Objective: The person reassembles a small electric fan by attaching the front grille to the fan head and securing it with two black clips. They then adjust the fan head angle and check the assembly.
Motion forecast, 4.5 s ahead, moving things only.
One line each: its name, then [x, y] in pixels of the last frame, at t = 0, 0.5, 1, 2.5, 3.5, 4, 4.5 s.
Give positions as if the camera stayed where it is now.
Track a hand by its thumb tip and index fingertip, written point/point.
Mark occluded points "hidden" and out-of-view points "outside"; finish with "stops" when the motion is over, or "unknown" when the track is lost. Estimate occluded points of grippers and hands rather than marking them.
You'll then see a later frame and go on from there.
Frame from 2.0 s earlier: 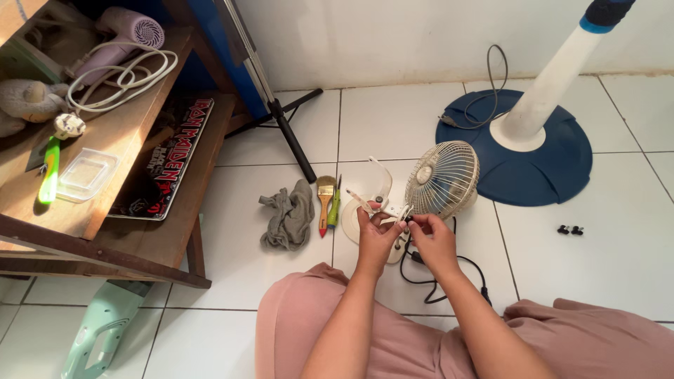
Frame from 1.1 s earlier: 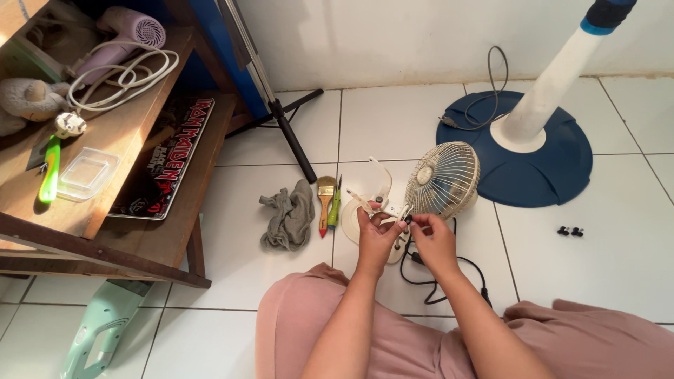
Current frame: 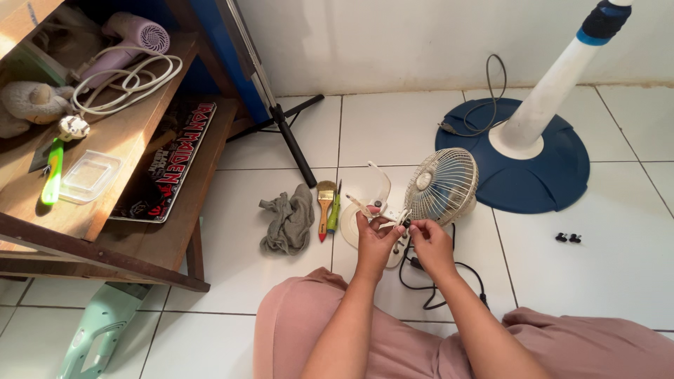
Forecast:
right hand: [412, 228]/[412, 228] [406, 228]/[413, 222] [411, 221]/[418, 214] [408, 224]/[410, 226] [410, 223]/[411, 220] [412, 224]/[416, 217] [410, 221]/[412, 222]

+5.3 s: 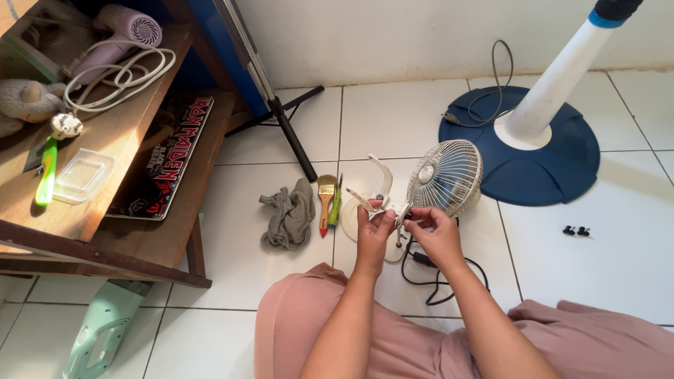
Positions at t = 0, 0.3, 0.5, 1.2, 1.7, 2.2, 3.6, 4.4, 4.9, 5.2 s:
left hand: [390, 212]/[380, 204] [394, 215]/[381, 204] [395, 216]/[382, 205] [397, 215]/[381, 205] [397, 215]/[380, 205] [398, 215]/[375, 199] [391, 210]/[395, 219] stops
right hand: [406, 223]/[413, 213] [409, 218]/[409, 217] [411, 214]/[409, 221] [406, 221]/[411, 225] [407, 220]/[413, 214] [408, 214]/[408, 218] [407, 222]/[411, 217] [412, 217]/[410, 228] [412, 221]/[412, 225] [416, 216]/[413, 221]

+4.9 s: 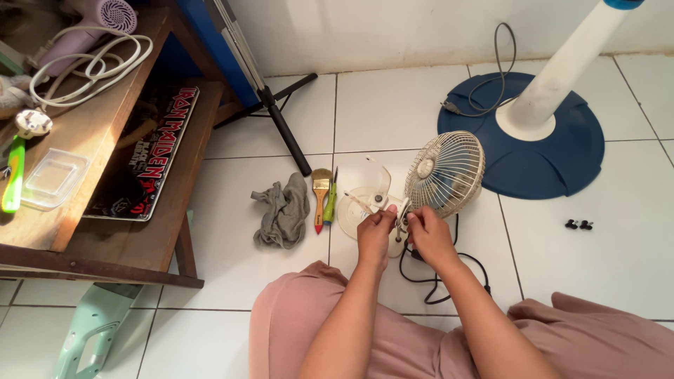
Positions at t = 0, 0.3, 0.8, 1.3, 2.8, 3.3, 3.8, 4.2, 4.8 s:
small black screw knob: [406, 219] [408, 218] [408, 218] [408, 217] [407, 212] [406, 215] [404, 216] [414, 207] [414, 207]
right hand: [410, 217]/[410, 221] [415, 212]/[412, 217] [410, 212]/[414, 220] [412, 209]/[410, 221] [406, 218]/[411, 214] [409, 212]/[410, 219] [409, 208]/[403, 223] [438, 196]/[490, 190] [438, 192]/[456, 187]

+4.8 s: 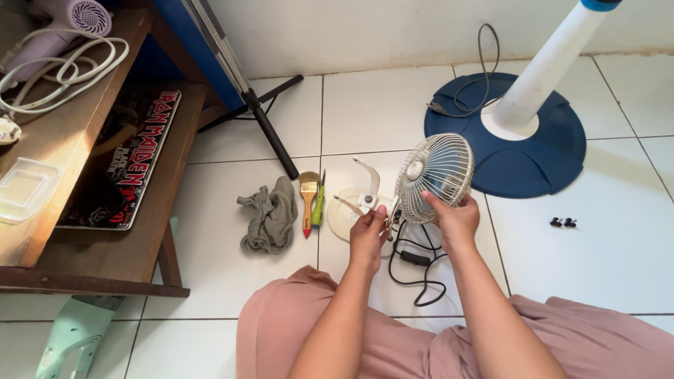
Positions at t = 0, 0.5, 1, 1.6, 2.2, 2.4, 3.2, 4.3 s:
small white fan head with grille and blue blades: [435, 178] [477, 150] [461, 154] [450, 158] [427, 153] [428, 153] [389, 156] [360, 142]
white fan base with bracket: [363, 210] [372, 211] [371, 215] [378, 218] [384, 223] [391, 224] [390, 230] [390, 230]
left hand: [382, 208]/[384, 213] [393, 198]/[402, 204] [400, 201]/[405, 200] [402, 217]/[374, 183] [403, 213]/[393, 196] [409, 209]/[377, 184] [393, 193]/[348, 170] [349, 175]/[316, 141]
right hand: [426, 192]/[443, 188] [479, 166]/[500, 164] [481, 166]/[486, 156] [464, 166]/[474, 163] [439, 164]/[446, 163] [437, 162]/[447, 164] [462, 159]/[460, 148] [410, 197]/[418, 200]

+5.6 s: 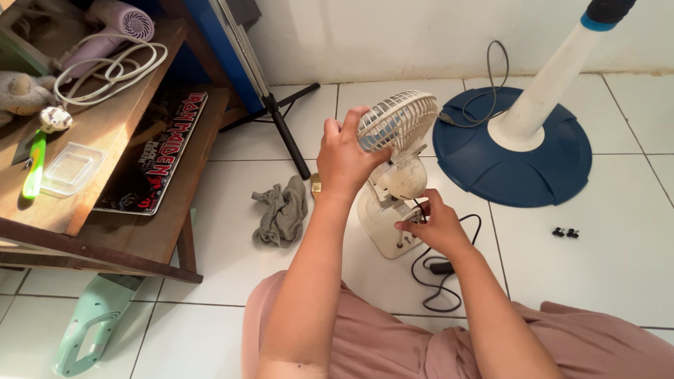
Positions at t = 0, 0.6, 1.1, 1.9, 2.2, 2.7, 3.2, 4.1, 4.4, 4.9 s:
small white fan head with grille and blue blades: [396, 139] [402, 139] [397, 140] [384, 156] [383, 157] [405, 151] [412, 151] [261, 180] [179, 225] [217, 189]
white fan base with bracket: [391, 223] [390, 228] [390, 226] [366, 254] stops
left hand: [387, 153]/[366, 110] [390, 159]/[376, 110] [383, 157]/[358, 116] [364, 177]/[339, 149] [363, 179]/[337, 152] [377, 168]/[347, 150] [390, 189]/[371, 174] [440, 190]/[447, 177] [411, 199]/[429, 171] [398, 206]/[403, 199]
right hand: [397, 228]/[419, 199] [391, 231]/[417, 202] [393, 231]/[413, 206] [394, 201]/[411, 184] [396, 196]/[407, 189] [404, 191]/[418, 185] [406, 190]/[428, 186] [260, 230]/[299, 198] [178, 285]/[229, 235] [213, 249]/[262, 211]

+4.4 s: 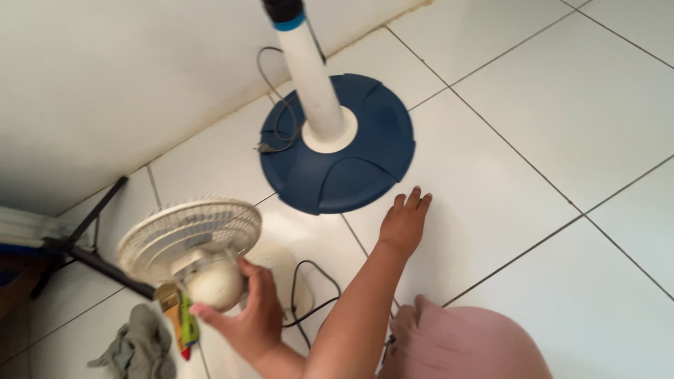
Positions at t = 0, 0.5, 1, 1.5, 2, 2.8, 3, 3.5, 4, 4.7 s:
small white fan head with grille and blue blades: [196, 253] [232, 217] [365, 163] [399, 177] [400, 180] [407, 195] [407, 195] [405, 195] [407, 193] [415, 195]
small black screw knob: hidden hidden hidden hidden [364, 234] [385, 220] [386, 217] stops
left hand: [410, 219]/[426, 193] [398, 226]/[402, 220] [382, 204]/[380, 187] [354, 248]/[357, 246] [369, 238]/[363, 230] [376, 228]/[377, 221] [377, 223]/[377, 216] [375, 213]/[372, 218] [376, 211]/[376, 218] [389, 220]/[377, 216]
right hand: [195, 311]/[242, 261] [228, 275]/[274, 236] [370, 211]/[382, 194] [391, 217]/[423, 203] [395, 218]/[424, 204] [410, 236]/[433, 219] [412, 236]/[433, 220] [413, 237]/[426, 221] [411, 237]/[429, 221] [413, 221]/[430, 223]

